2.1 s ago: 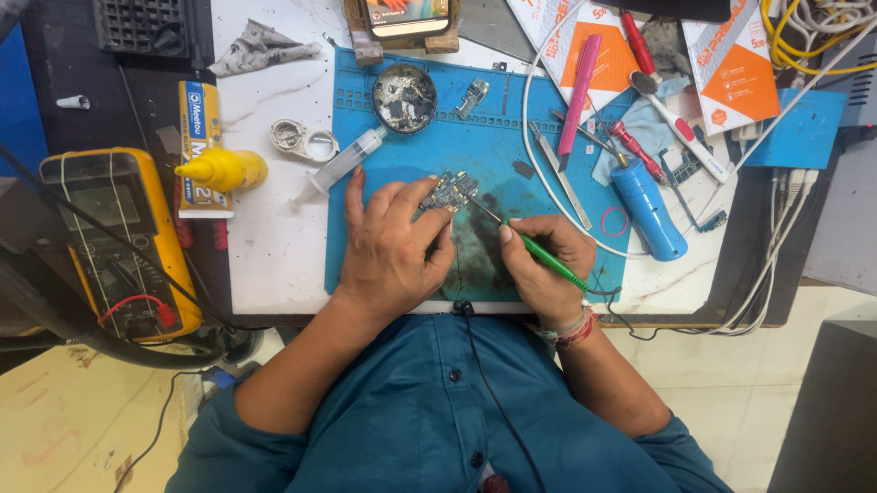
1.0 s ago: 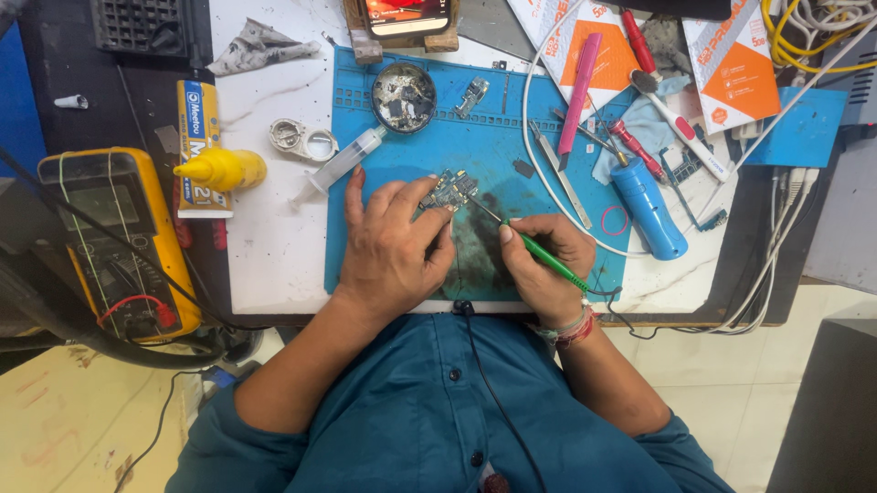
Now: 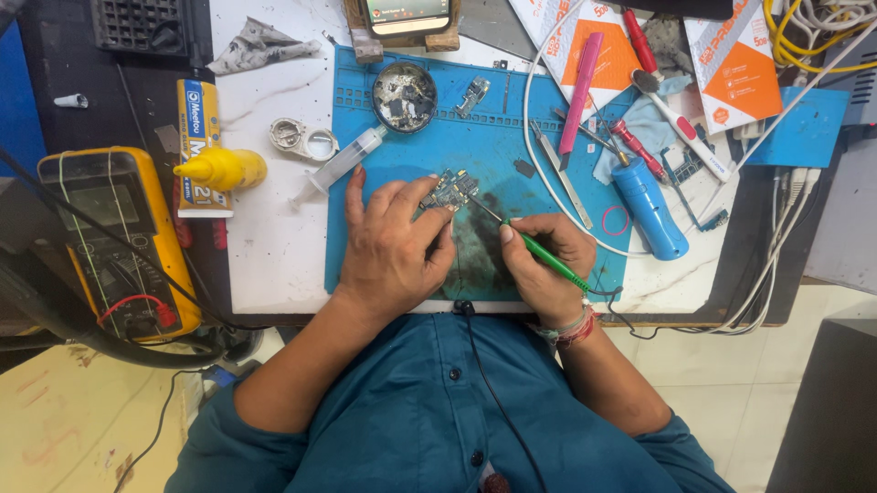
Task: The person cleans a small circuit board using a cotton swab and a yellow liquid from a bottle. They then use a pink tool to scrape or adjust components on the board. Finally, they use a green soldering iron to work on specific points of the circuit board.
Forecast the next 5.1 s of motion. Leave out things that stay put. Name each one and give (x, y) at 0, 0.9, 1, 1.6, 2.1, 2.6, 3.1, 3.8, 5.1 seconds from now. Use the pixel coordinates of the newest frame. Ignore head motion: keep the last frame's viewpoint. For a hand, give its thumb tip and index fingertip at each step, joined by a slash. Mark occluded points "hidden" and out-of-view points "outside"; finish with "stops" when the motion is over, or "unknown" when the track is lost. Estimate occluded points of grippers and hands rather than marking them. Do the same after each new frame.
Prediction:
green soldering iron: (537, 249) (537, 250) (537, 250) (536, 251) (534, 254) (525, 259) (522, 261) (546, 251) (538, 244)

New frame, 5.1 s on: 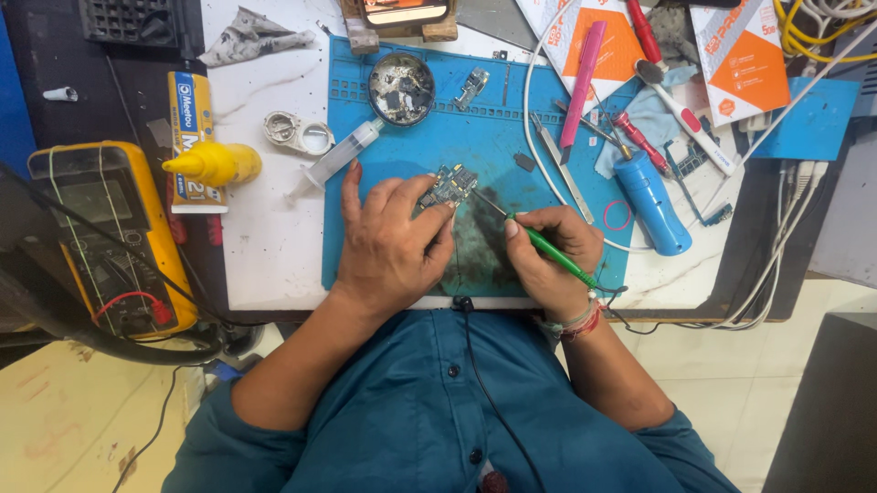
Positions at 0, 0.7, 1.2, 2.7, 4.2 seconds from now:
green soldering iron: (540, 241) (540, 240) (511, 176) (544, 219) (514, 262)
right hand: (513, 223)/(523, 220) (513, 221)/(523, 218) (474, 159)/(483, 148) (515, 200)/(526, 192) (485, 236)/(501, 235)

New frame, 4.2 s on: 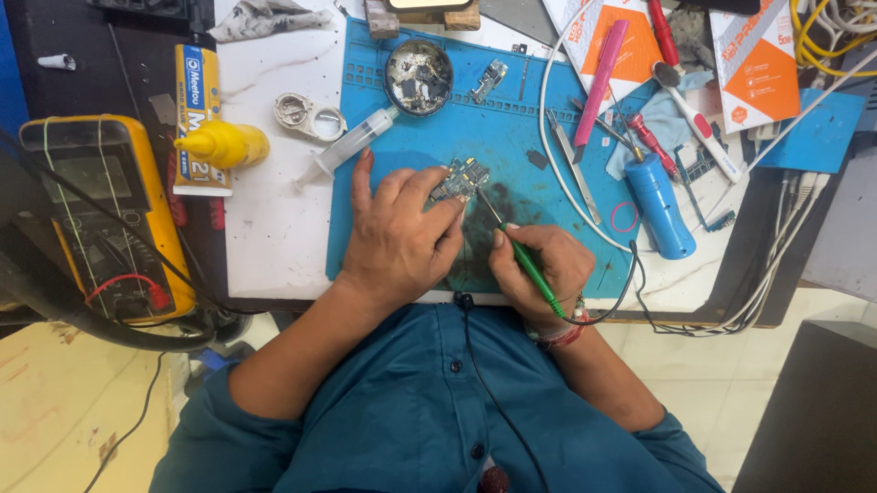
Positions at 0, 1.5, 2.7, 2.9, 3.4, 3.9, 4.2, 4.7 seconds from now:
green soldering iron: (526, 262) (563, 219) (570, 209) (570, 208) (572, 206) (572, 203) (572, 206) (564, 224)
right hand: (497, 234)/(514, 234) (529, 211)/(533, 204) (532, 198)/(533, 197) (530, 204)/(534, 195) (531, 207)/(535, 195) (531, 204)/(535, 195) (532, 198)/(535, 195) (530, 205)/(534, 206)

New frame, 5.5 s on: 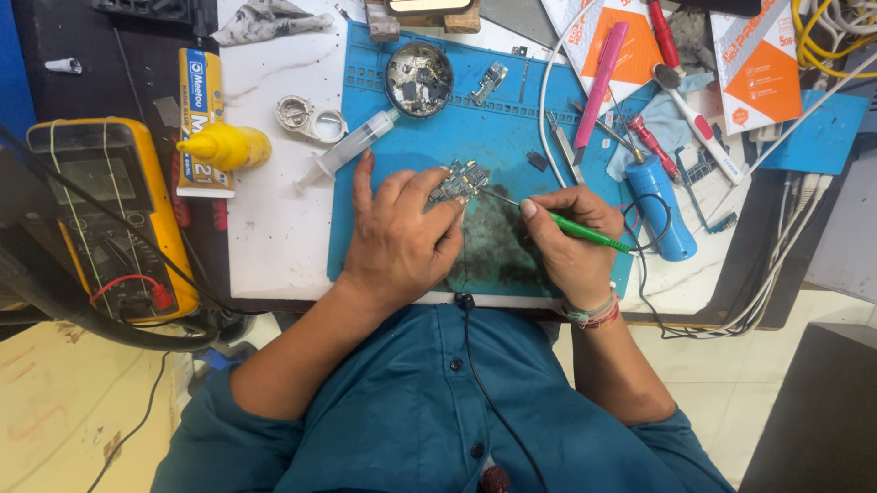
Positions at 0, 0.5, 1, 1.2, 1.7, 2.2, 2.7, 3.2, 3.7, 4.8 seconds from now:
green soldering iron: (563, 223) (559, 227) (548, 237) (543, 243) (531, 256) (530, 257) (530, 257) (530, 257) (530, 257) (566, 221)
right hand: (530, 205)/(536, 206) (527, 208)/(533, 207) (519, 216)/(528, 214) (513, 220)/(525, 217) (503, 229)/(519, 227) (501, 230)/(516, 227) (500, 229)/(516, 228) (501, 230)/(514, 227) (501, 229)/(514, 227) (538, 206)/(548, 197)

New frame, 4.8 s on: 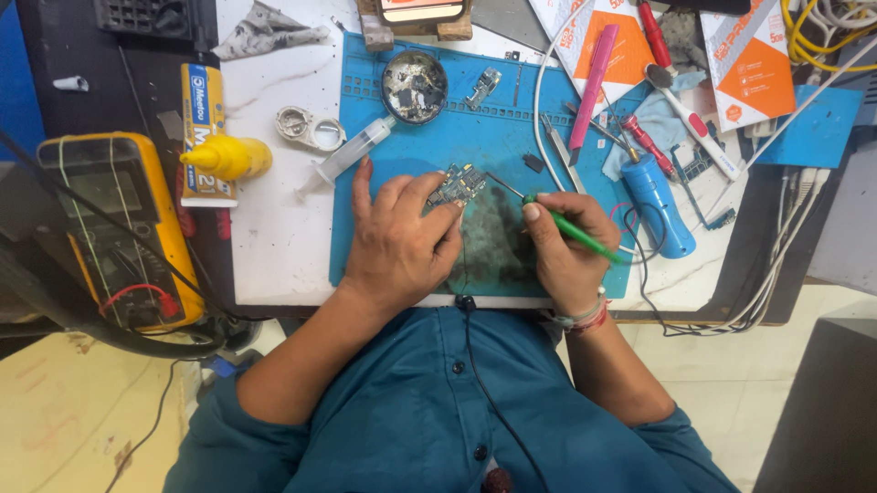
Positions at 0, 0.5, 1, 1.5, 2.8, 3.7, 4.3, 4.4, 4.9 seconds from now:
green soldering iron: (562, 223) (572, 195) stops
right hand: (533, 209)/(543, 200) (544, 187)/(544, 181) (543, 187)/(541, 185) (542, 187)/(541, 187) stops

